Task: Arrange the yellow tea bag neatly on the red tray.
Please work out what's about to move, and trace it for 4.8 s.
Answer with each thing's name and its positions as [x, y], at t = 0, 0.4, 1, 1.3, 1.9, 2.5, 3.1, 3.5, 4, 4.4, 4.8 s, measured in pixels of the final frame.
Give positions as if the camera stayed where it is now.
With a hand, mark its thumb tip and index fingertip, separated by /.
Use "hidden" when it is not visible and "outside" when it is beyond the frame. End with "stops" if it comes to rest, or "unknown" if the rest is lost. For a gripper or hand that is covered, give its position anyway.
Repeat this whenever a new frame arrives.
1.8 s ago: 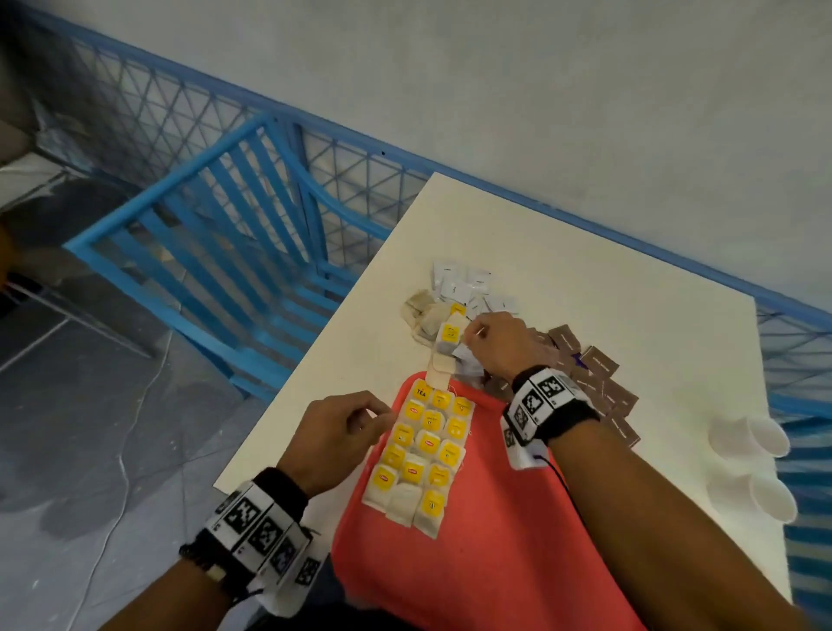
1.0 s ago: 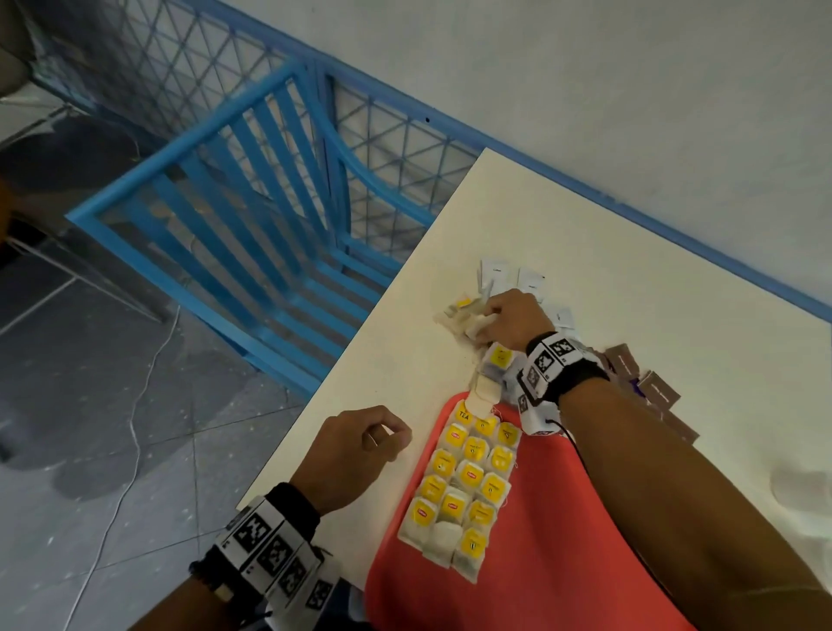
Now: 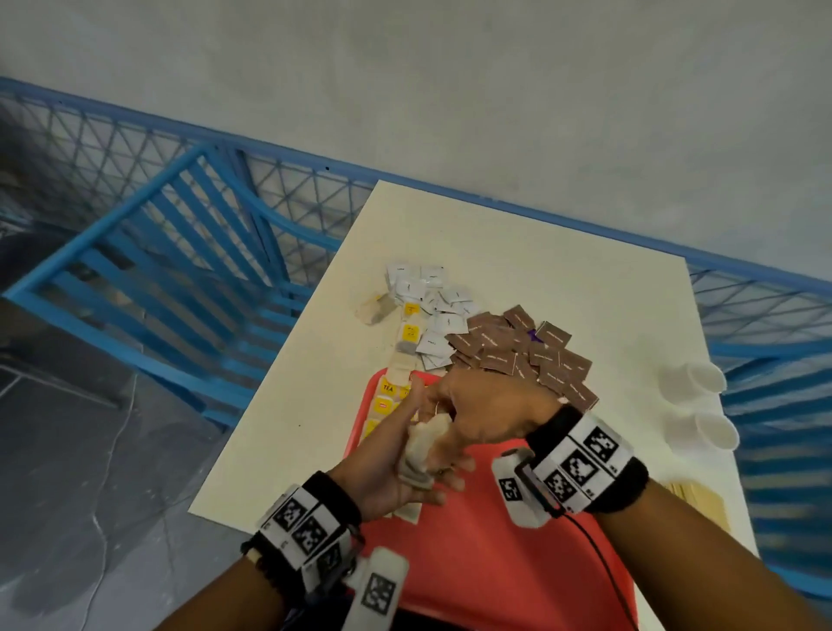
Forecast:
bunch of tea bags: [422, 449] [432, 463] [412, 417] [378, 416] [269, 466] [243, 465] [277, 466] [318, 452] [329, 423] [338, 399] [326, 416]
plain white tea bag: hidden hidden [465, 413] [435, 421] [364, 523] [340, 515] [339, 501] stops
plain white tea bag: hidden hidden hidden hidden hidden hidden hidden hidden [365, 417] [379, 383] [361, 420]
left hand: [421, 379]/[474, 446] [431, 391]/[463, 451] [470, 413]/[463, 407] [429, 416]/[420, 424] [311, 469]/[309, 471] [283, 462]/[279, 470] [271, 395]/[327, 448] [332, 379]/[353, 432] [360, 391]/[365, 424] [395, 407]/[386, 360] [378, 423]/[368, 424]
right hand: [428, 464]/[428, 433] [441, 445]/[450, 436] [473, 411]/[471, 405] [444, 435]/[443, 403] [361, 522]/[371, 527] [349, 497]/[350, 498] [331, 431]/[333, 433] [331, 449]/[339, 438] [389, 409]/[399, 411] [390, 385]/[397, 386] [385, 410]/[387, 413]

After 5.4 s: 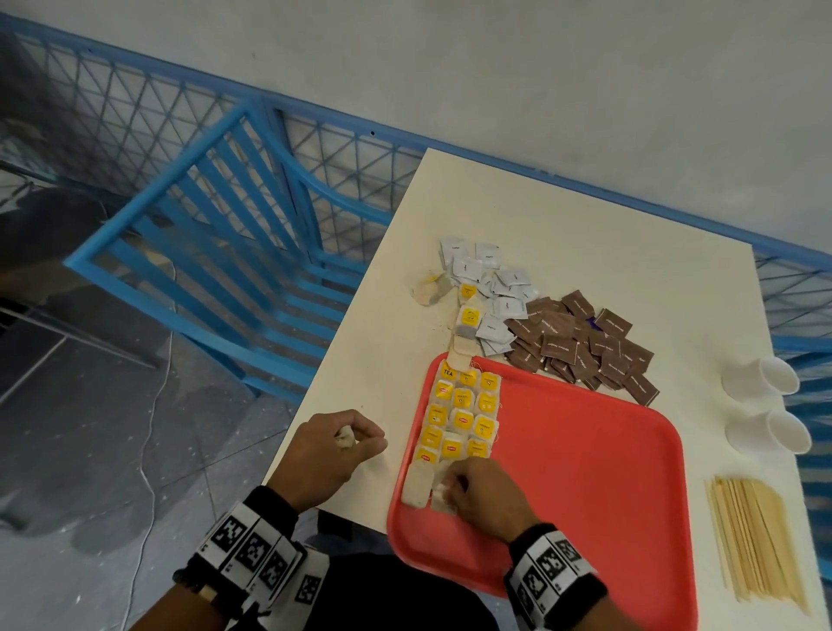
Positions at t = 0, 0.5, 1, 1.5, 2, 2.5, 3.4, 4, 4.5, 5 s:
bunch of tea bags: [345, 437] [351, 433] [390, 451] [426, 449] [429, 445] [436, 366] [390, 435] [408, 447] [418, 448] [409, 427]
yellow-tagged tea bag: hidden hidden hidden [438, 449] [466, 425] [505, 379] [469, 512] [471, 503] stops
left hand: [382, 439]/[381, 440] [390, 434]/[387, 436] [389, 381]/[430, 438] [431, 378]/[479, 408] [461, 390]/[465, 414] [488, 373]/[480, 376] [430, 435]/[426, 443] [401, 374]/[454, 421] [445, 403]/[469, 419] [434, 381]/[458, 405]
right hand: [449, 494]/[448, 498] [457, 488]/[462, 495] [460, 490]/[470, 501] [433, 476]/[436, 448] [478, 419]/[482, 423] [506, 410]/[507, 396] [475, 511]/[486, 516] [477, 458]/[491, 464] [414, 476]/[418, 458] [475, 414]/[471, 419]

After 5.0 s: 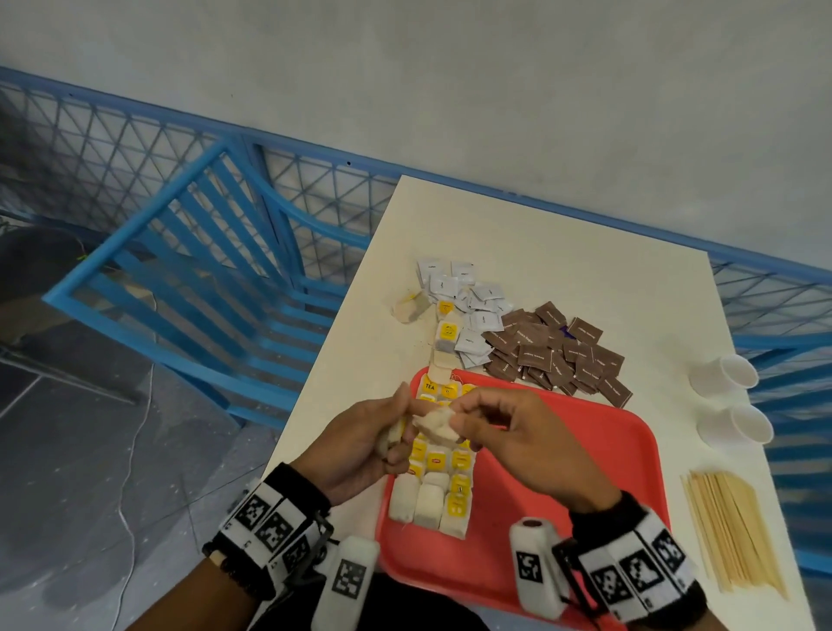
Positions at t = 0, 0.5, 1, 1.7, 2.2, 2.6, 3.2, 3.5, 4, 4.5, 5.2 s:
bunch of tea bags: [390, 437] [382, 446] [316, 469] [349, 470] [361, 463] [388, 453] hidden hidden hidden hidden hidden
plain white tea bag: [438, 424] [428, 434] [396, 535] [397, 525] stops
green-tagged tea bag: hidden hidden hidden hidden hidden hidden [412, 432] [431, 425] [446, 439] [450, 425] [476, 378]
left hand: [411, 391]/[437, 414] [426, 450]/[416, 455] [353, 461]/[352, 467] [350, 413]/[375, 453] [343, 397]/[396, 444] [366, 383]/[418, 437] [399, 393]/[426, 427] [419, 428]/[417, 426] [398, 400]/[405, 406] [438, 438]/[446, 442] [462, 371]/[452, 419]
right hand: [451, 420]/[447, 424] [434, 425]/[438, 428] [406, 530]/[416, 535] [408, 542]/[398, 541] [410, 495]/[403, 505] [371, 509]/[383, 460] [431, 421]/[422, 440] [449, 421]/[449, 413] [454, 432]/[448, 448] [462, 417]/[449, 431] [505, 375]/[476, 374]

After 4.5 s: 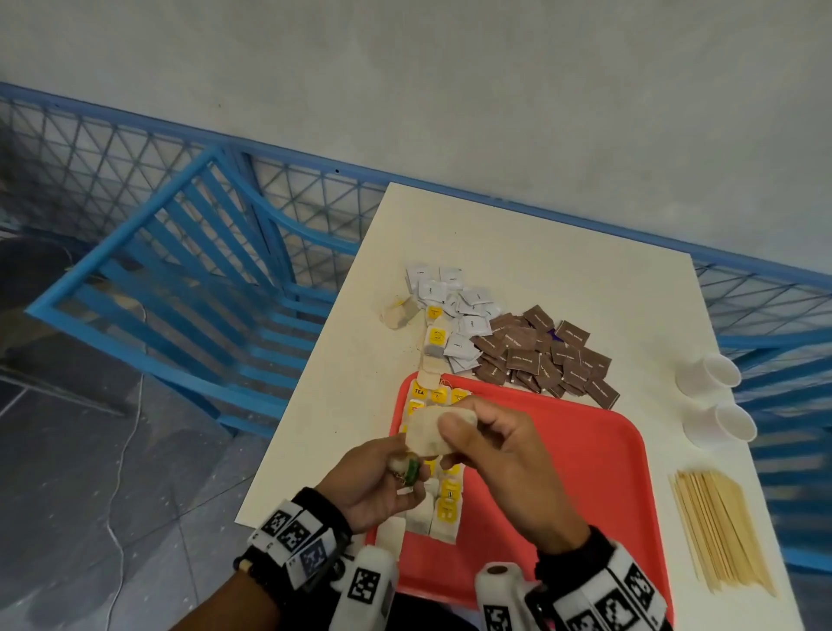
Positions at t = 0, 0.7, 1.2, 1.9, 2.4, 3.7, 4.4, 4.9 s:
green-tagged tea bag: [435, 429] [457, 382] [433, 424] [331, 392] [387, 417] [432, 526] [409, 554] [414, 551]
left hand: [425, 443]/[433, 447] [444, 375]/[436, 423] [434, 387]/[425, 400] [341, 360]/[346, 365] [384, 394]/[388, 399] [393, 498]/[390, 478] [382, 508]/[382, 502] [382, 540]/[392, 535]
right hand: [444, 421]/[433, 435] [485, 379]/[459, 378] [404, 429]/[397, 375] [440, 444]/[420, 443] [415, 403]/[403, 407] [439, 521]/[441, 524] [416, 555]/[426, 557] [424, 539]/[431, 536]

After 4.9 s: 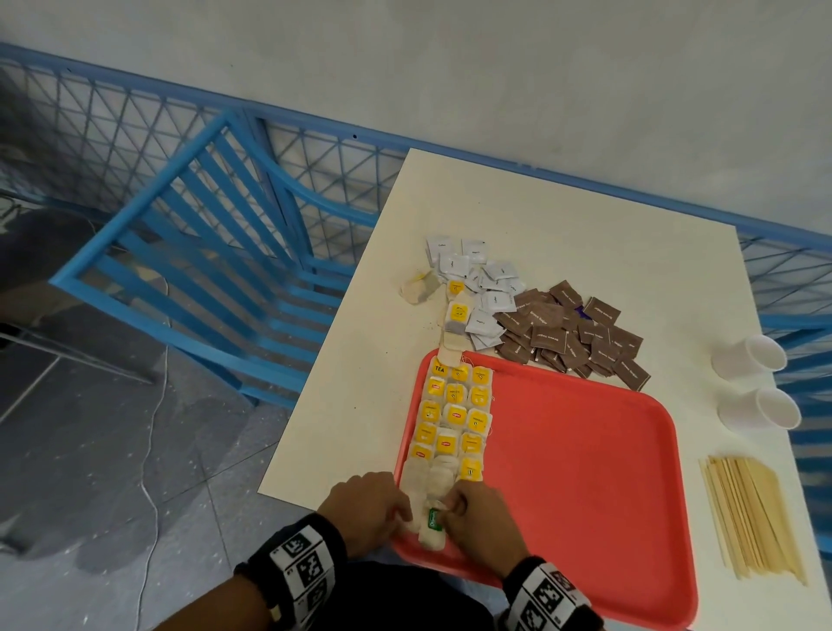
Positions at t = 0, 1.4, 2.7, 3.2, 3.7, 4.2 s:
yellow-tagged tea bag: hidden [434, 430] [466, 400] [473, 405] [483, 400] [472, 498]
left hand: [402, 515]/[411, 510] [421, 377]/[452, 396] [464, 384]/[462, 386] [478, 392]/[475, 394] [485, 388]/[481, 388] [449, 473]/[440, 478]
right hand: [443, 515]/[451, 514] [415, 448]/[425, 433] [470, 407]/[465, 397] [480, 420]/[481, 399] [493, 411]/[489, 413] [479, 503]/[491, 515]

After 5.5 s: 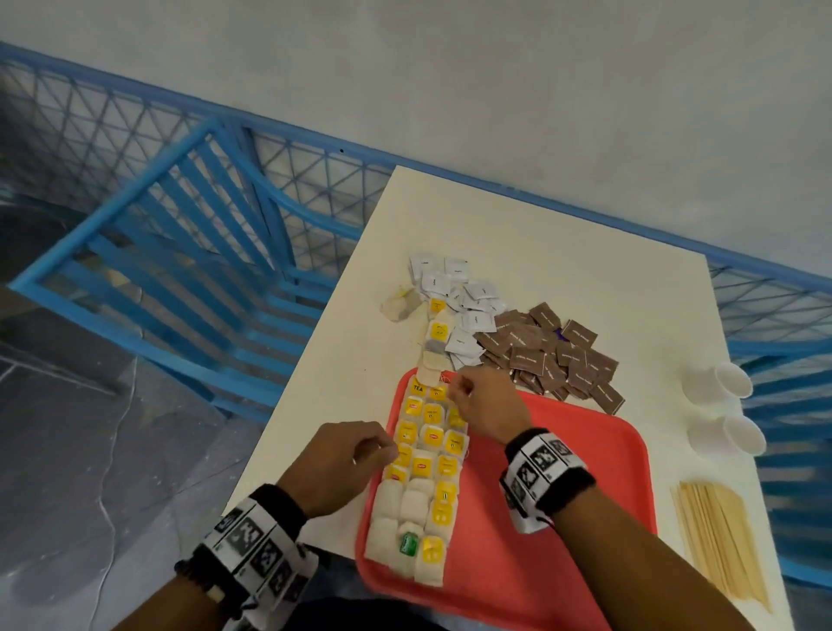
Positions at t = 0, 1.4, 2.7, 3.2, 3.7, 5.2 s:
yellow-tagged tea bag: [432, 367] [429, 333] [339, 354] [373, 372] [388, 478] [423, 401]
yellow-tagged tea bag: [438, 334] [438, 334] [432, 331] [468, 333] [406, 432] [462, 414]
left hand: [395, 451]/[393, 457] [397, 384]/[392, 366] [366, 387]/[370, 381] [392, 340]/[417, 369] [412, 375]/[442, 409] [444, 413]/[438, 421]
right hand: [458, 392]/[453, 401] [449, 339]/[445, 342] [431, 336]/[434, 327] [454, 350]/[453, 336] [396, 449]/[416, 402] [455, 428]/[465, 443]

